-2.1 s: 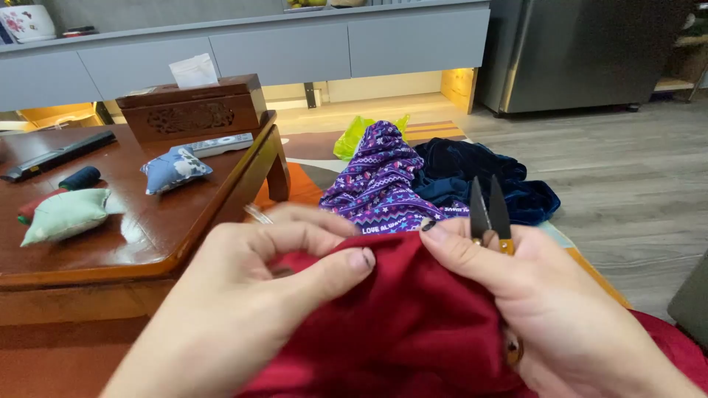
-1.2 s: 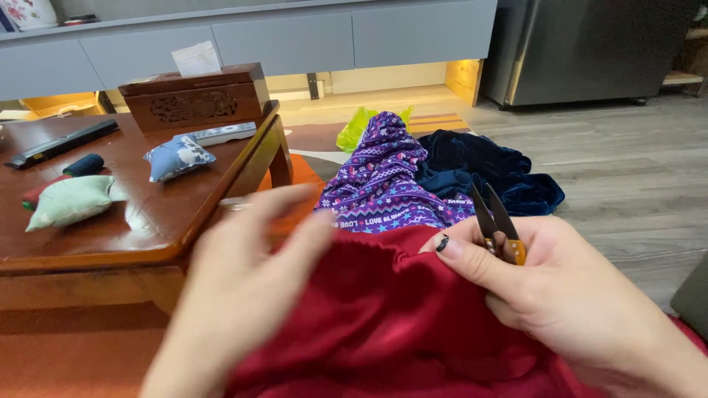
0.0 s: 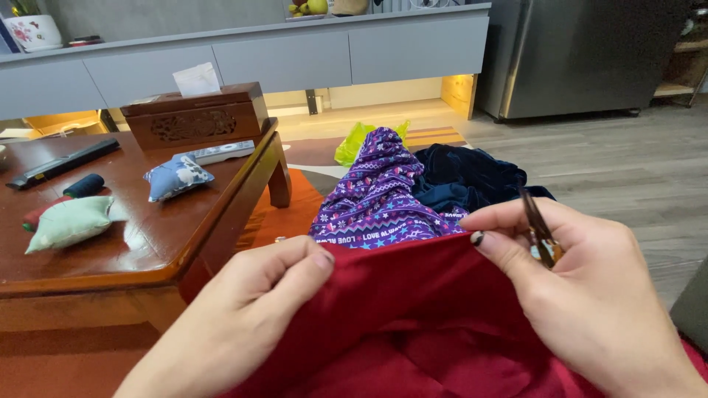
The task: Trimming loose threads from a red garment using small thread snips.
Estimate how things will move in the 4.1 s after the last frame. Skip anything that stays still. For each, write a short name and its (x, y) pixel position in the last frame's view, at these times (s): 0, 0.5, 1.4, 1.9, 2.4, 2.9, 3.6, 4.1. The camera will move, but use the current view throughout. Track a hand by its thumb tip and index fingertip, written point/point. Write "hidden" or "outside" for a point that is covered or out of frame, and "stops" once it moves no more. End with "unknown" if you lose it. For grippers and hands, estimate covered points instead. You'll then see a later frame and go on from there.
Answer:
red satin garment: (415, 321) (405, 320) (418, 303) (418, 292) (359, 339) (341, 341) (370, 273) (323, 333)
thread snips with orange handle: (542, 238) (550, 230) outside (417, 378) (391, 269) (392, 290) (374, 345) (390, 293)
left hand: (329, 255)/(296, 299) (294, 261)/(267, 306) (281, 243)/(296, 234) (306, 267)/(302, 239) (320, 245)/(332, 207) (319, 244)/(328, 205) (309, 245)/(316, 208) (310, 244)/(315, 204)
right hand: (485, 237)/(466, 232) (499, 231)/(482, 226) outside (370, 392)/(352, 392) (298, 258)/(268, 267) (284, 248)/(258, 259) (327, 299)/(305, 304) (331, 272)/(308, 283)

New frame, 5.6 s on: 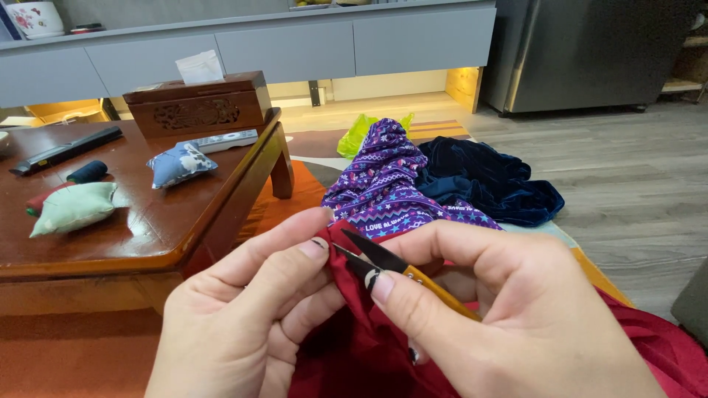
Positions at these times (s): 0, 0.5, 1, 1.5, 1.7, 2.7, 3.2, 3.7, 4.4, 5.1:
red satin garment: (365, 337) (364, 334) (347, 313) (530, 305) (541, 307) (542, 312) (440, 269) (408, 257) (430, 301) (446, 287)
thread snips with orange handle: (407, 276) (408, 273) (406, 296) (388, 305) (386, 307) (425, 290) (412, 310) (441, 299) (614, 227) (702, 190)
left hand: (332, 217)/(329, 174) (345, 202)/(337, 157) (330, 237)/(323, 192) (338, 221)/(327, 177) (332, 243)/(323, 199) (319, 234)/(308, 196) (251, 245)/(239, 212) (382, 303)/(386, 255) (315, 245)/(326, 229) (292, 234)/(287, 247)
right hand: (403, 243)/(388, 261) (381, 257)/(369, 280) (398, 241)/(389, 269) (378, 250)/(372, 277) (375, 254)/(370, 282) (394, 236)/(357, 272) (355, 313)/(362, 273) (397, 291)/(387, 273) (508, 210)/(508, 186) (600, 178)/(600, 179)

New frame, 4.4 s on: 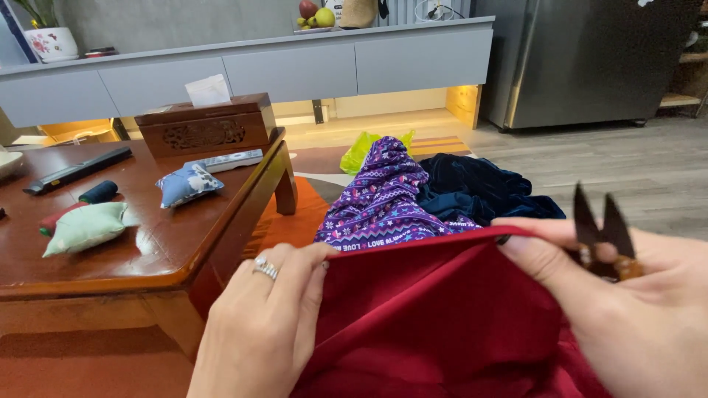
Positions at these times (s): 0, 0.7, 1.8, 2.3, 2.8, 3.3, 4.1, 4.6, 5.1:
red satin garment: (431, 321) (448, 305) (428, 329) (380, 340) (351, 351) (347, 357) (356, 348) (350, 310) (346, 316)
thread snips with orange handle: (606, 249) (691, 211) (602, 354) (459, 314) (409, 318) (414, 324) (417, 321) (408, 343) (406, 362)
left hand: (319, 266)/(330, 250) (297, 253)/(292, 266) (356, 275)/(353, 252) (330, 268)/(313, 217) (325, 271)/(313, 223) (338, 278)/(330, 220) (317, 265)/(311, 217) (281, 255)/(266, 214) (295, 269)/(266, 206)
right hand: (504, 232)/(504, 208) (594, 199)/(594, 199) (506, 297)/(497, 280) (449, 239)/(389, 291) (393, 260)/(342, 297) (391, 271)/(356, 319) (401, 268)/(360, 312) (400, 314)/(378, 327) (399, 302)/(384, 333)

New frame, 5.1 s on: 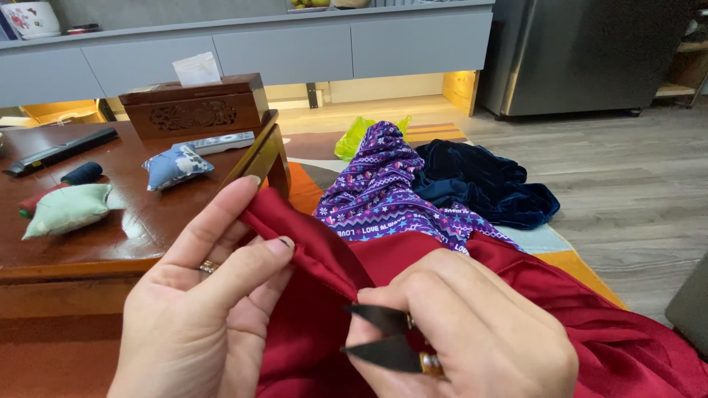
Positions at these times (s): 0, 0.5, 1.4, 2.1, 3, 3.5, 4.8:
red satin garment: (337, 298) (325, 332) (336, 334) (334, 337) (330, 327) (338, 308) (336, 332)
thread snips with orange handle: (400, 345) (377, 304) (386, 312) (378, 309) (407, 305) (409, 327) (420, 288)
left hand: (285, 251)/(255, 185) (319, 265)/(283, 181) (329, 273)/(304, 185) (329, 267)/(310, 184) (311, 255)/(289, 191) (315, 258)/(270, 185) (357, 210)/(336, 121)
right hand: (393, 284)/(377, 315) (366, 252)/(359, 294) (368, 262)/(369, 309) (362, 259)/(371, 309) (379, 251)/(382, 273) (361, 270)/(370, 298) (323, 286)/(331, 279)

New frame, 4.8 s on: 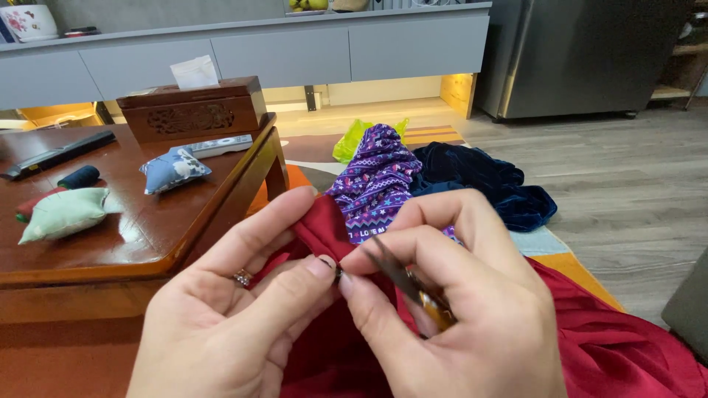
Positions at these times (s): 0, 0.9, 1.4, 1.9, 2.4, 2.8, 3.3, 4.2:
red satin garment: (337, 337) (347, 343) (356, 351) (356, 340) (399, 274) (377, 261) (360, 320) (411, 319)
thread snips with orange handle: (420, 293) (444, 291) (423, 290) (434, 272) (388, 338) (401, 316) (446, 287) (525, 268)
left hand: (358, 215)/(337, 127) (369, 186)/(331, 101) (341, 275)/(315, 201) (331, 269)/(301, 205) (303, 263)/(242, 205) (307, 276)/(230, 203) (248, 262)/(206, 215) (321, 274)/(323, 266)
right hand: (324, 291)/(332, 284) (338, 277)/(343, 281) (361, 276)/(362, 281) (374, 278)/(368, 292) (364, 304)/(367, 301) (329, 355)/(353, 314) (385, 284)/(385, 289) (484, 237)/(486, 238)

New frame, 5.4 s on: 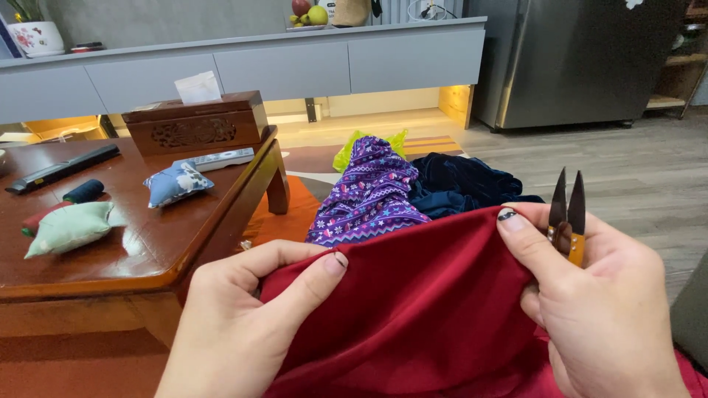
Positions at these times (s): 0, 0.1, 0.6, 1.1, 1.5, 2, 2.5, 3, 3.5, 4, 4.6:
red satin garment: (420, 310) (421, 308) (407, 326) (373, 354) (372, 369) (360, 361) (372, 353) (364, 359) (373, 361) stops
thread snips with orange handle: (566, 227) (566, 228) (546, 250) (433, 287) (402, 324) (434, 300) (424, 298) (386, 323) (419, 319) (430, 329) (428, 363)
left hand: (339, 264)/(344, 270) (336, 266)/(341, 270) (321, 264)/(316, 263) (343, 274)/(345, 267) (360, 236)/(365, 201) (372, 232)/(365, 188) (365, 264)/(349, 213) (336, 279)/(320, 235) (346, 277)/(325, 223) (350, 279)/(327, 213) (345, 278)/(326, 216)
right hand: (508, 217)/(510, 219) (508, 220)/(508, 221) (486, 274)/(481, 259) (367, 280)/(363, 265) (380, 285)/(380, 275) (366, 293)/(362, 283) (379, 280)/(375, 271) (390, 308)/(372, 304) (387, 277)/(384, 283) (382, 268)/(385, 273) (372, 290)/(375, 292)

